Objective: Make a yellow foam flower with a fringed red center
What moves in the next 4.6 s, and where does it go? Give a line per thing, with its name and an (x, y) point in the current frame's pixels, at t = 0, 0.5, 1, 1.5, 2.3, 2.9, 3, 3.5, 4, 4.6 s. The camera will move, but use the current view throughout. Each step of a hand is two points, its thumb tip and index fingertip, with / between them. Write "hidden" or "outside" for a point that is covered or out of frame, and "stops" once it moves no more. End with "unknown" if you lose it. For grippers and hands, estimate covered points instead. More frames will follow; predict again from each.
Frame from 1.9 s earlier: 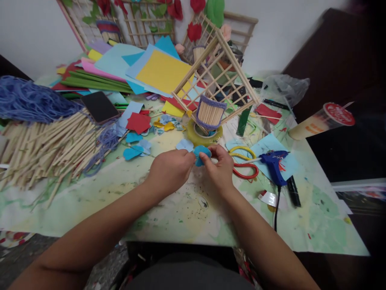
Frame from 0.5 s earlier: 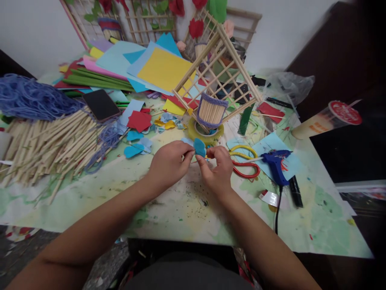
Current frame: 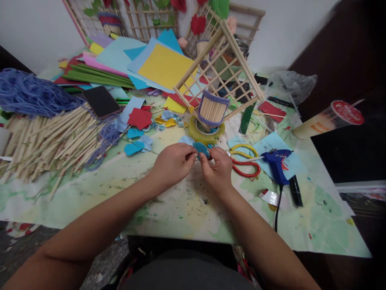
layered yellow and blue flower with red center on a stick: (201, 150) (201, 150) (201, 150) (196, 139) (202, 145) (203, 145) (203, 145) (203, 148) (203, 146) (201, 143)
left hand: (195, 155)/(198, 158) (194, 153)/(196, 157) (197, 155)/(198, 160) (193, 141)/(187, 147) (202, 152)/(197, 154) (200, 152)/(199, 154) (199, 152)/(198, 154) (201, 157)/(201, 159) (202, 151)/(200, 155) (200, 148)/(197, 149)
right hand: (202, 154)/(204, 163) (201, 156)/(202, 158) (204, 156)/(204, 163) (197, 154)/(207, 140) (203, 152)/(204, 146) (205, 148)/(206, 144) (202, 151)/(216, 138) (205, 149)/(205, 151) (205, 149)/(208, 146) (197, 155)/(197, 150)

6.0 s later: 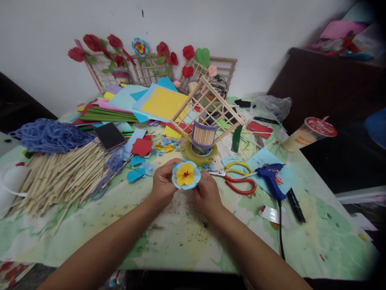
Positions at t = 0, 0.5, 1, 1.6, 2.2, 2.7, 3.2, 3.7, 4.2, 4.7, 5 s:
layered yellow and blue flower with red center on a stick: (186, 175) (190, 171) (189, 172) (233, 154) (232, 164) (227, 162) (216, 179) (228, 165) (215, 171) (205, 131) (207, 133)
light blue flower-shaped cutout: hidden hidden hidden (184, 165) (190, 172) (191, 176) (191, 175) (193, 174) (196, 172) (197, 159) (197, 161)
left hand: (191, 179)/(186, 171) (190, 178)/(189, 173) (190, 177)/(189, 172) (181, 167)/(181, 158) (190, 169)/(189, 170) (193, 172)/(190, 173) (192, 172)/(190, 173) (195, 171)/(194, 170) (196, 178)/(196, 178) (193, 169)/(193, 166) (194, 171)/(194, 165)
right hand: (193, 183)/(188, 187) (192, 181)/(185, 182) (191, 182)/(185, 182) (204, 169)/(200, 171) (201, 171)/(197, 172) (200, 171)/(197, 172) (194, 176)/(194, 176) (199, 172)/(197, 172) (200, 169)/(200, 168) (195, 176)/(191, 176) (192, 177)/(188, 169)

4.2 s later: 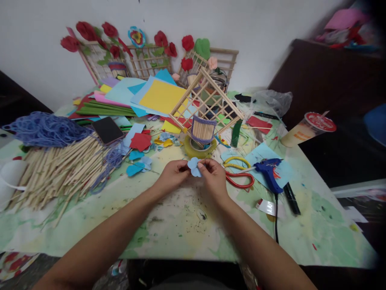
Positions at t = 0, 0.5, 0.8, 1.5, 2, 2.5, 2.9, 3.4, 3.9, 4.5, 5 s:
layered yellow and blue flower with red center on a stick: (213, 165) (204, 125) (206, 127) (219, 142) (215, 137) (228, 154) (214, 153) (200, 112) (183, 106) (185, 118) (200, 123)
light blue flower-shaped cutout: (195, 167) (196, 154) (196, 155) (206, 163) (206, 162) (225, 157) (215, 142) (200, 118) (183, 113) (193, 120) (200, 125)
left hand: (195, 172)/(195, 172) (192, 163)/(192, 160) (193, 165)/(193, 159) (200, 172)/(196, 166) (201, 175)/(198, 177) (201, 177)/(202, 179) (204, 165)/(208, 156) (202, 126)/(200, 127) (192, 118)/(189, 122) (188, 130)/(188, 135) (196, 135)/(199, 142)
right hand: (199, 164)/(199, 163) (194, 171)/(190, 170) (191, 171)/(187, 163) (199, 167)/(197, 160) (201, 165)/(197, 167) (221, 155)/(219, 154) (209, 156)/(205, 153) (201, 121)/(199, 115) (186, 133)/(182, 146) (191, 139)/(203, 121) (204, 125)/(203, 132)

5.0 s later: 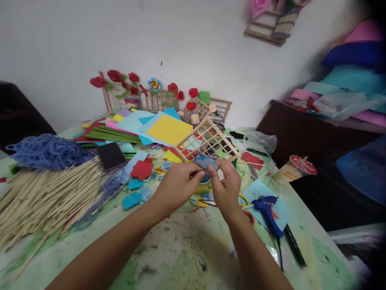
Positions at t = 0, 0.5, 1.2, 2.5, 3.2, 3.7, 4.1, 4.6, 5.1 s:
layered yellow and blue flower with red center on a stick: (207, 163) (208, 167) (208, 166) (209, 167) (209, 167) (209, 165) (204, 158) (196, 152) (188, 152)
left hand: (203, 173)/(204, 179) (203, 175)/(203, 178) (201, 173)/(204, 169) (200, 172)/(203, 169) (201, 171)/(206, 175) (202, 170)/(208, 171) (204, 164)/(205, 166) (202, 161)/(198, 158) (198, 157)/(196, 153)
right hand: (211, 165)/(209, 170) (209, 166)/(214, 178) (209, 166)/(213, 178) (206, 171)/(205, 174) (207, 170)/(208, 174) (207, 171)/(208, 173) (212, 171)/(215, 165) (196, 175)/(192, 178) (196, 178)/(195, 186)

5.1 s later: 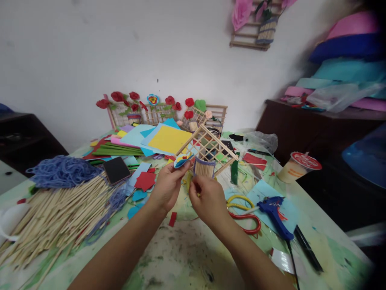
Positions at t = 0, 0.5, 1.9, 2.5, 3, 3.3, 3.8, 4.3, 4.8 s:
layered yellow and blue flower with red center on a stick: (183, 161) (183, 160) (192, 173) (187, 161) (190, 162) (192, 163) (195, 171) (188, 169) (188, 171)
left hand: (192, 165)/(190, 161) (184, 166)/(187, 162) (195, 178)/(192, 170) (189, 166)/(188, 163) (190, 168)/(189, 168) (194, 170)/(192, 170) (197, 178)/(198, 174) (192, 175)/(192, 166) (193, 178)/(193, 167)
right hand: (193, 185)/(193, 193) (192, 186)/(193, 196) (192, 184)/(181, 180) (186, 187)/(186, 197) (185, 187)/(186, 197) (187, 188)/(185, 197) (194, 184)/(183, 173) (186, 186)/(179, 182) (188, 185)/(182, 184)

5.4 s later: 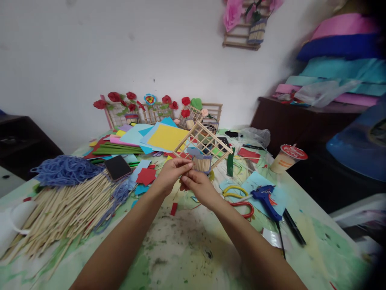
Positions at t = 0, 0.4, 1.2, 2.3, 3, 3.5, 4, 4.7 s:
layered yellow and blue flower with red center on a stick: (193, 151) (185, 177) (196, 188) (200, 196) stops
light blue flower-shaped cutout: (193, 153) (185, 179) (196, 190) (200, 197) stops
blue hot glue gun: (264, 198) (264, 198) (278, 189) (225, 217) (220, 217) stops
left hand: (196, 166)/(194, 167) (190, 193)/(187, 190) (197, 202)/(194, 201) (197, 209)/(198, 210) (194, 208)/(196, 209) (194, 208)/(196, 208) (194, 207)/(195, 209) (194, 204)/(193, 208)
right hand: (183, 179)/(184, 188) (236, 191)/(234, 193) (269, 190)/(277, 184) (222, 226)/(222, 203) (219, 225)/(216, 205) stops

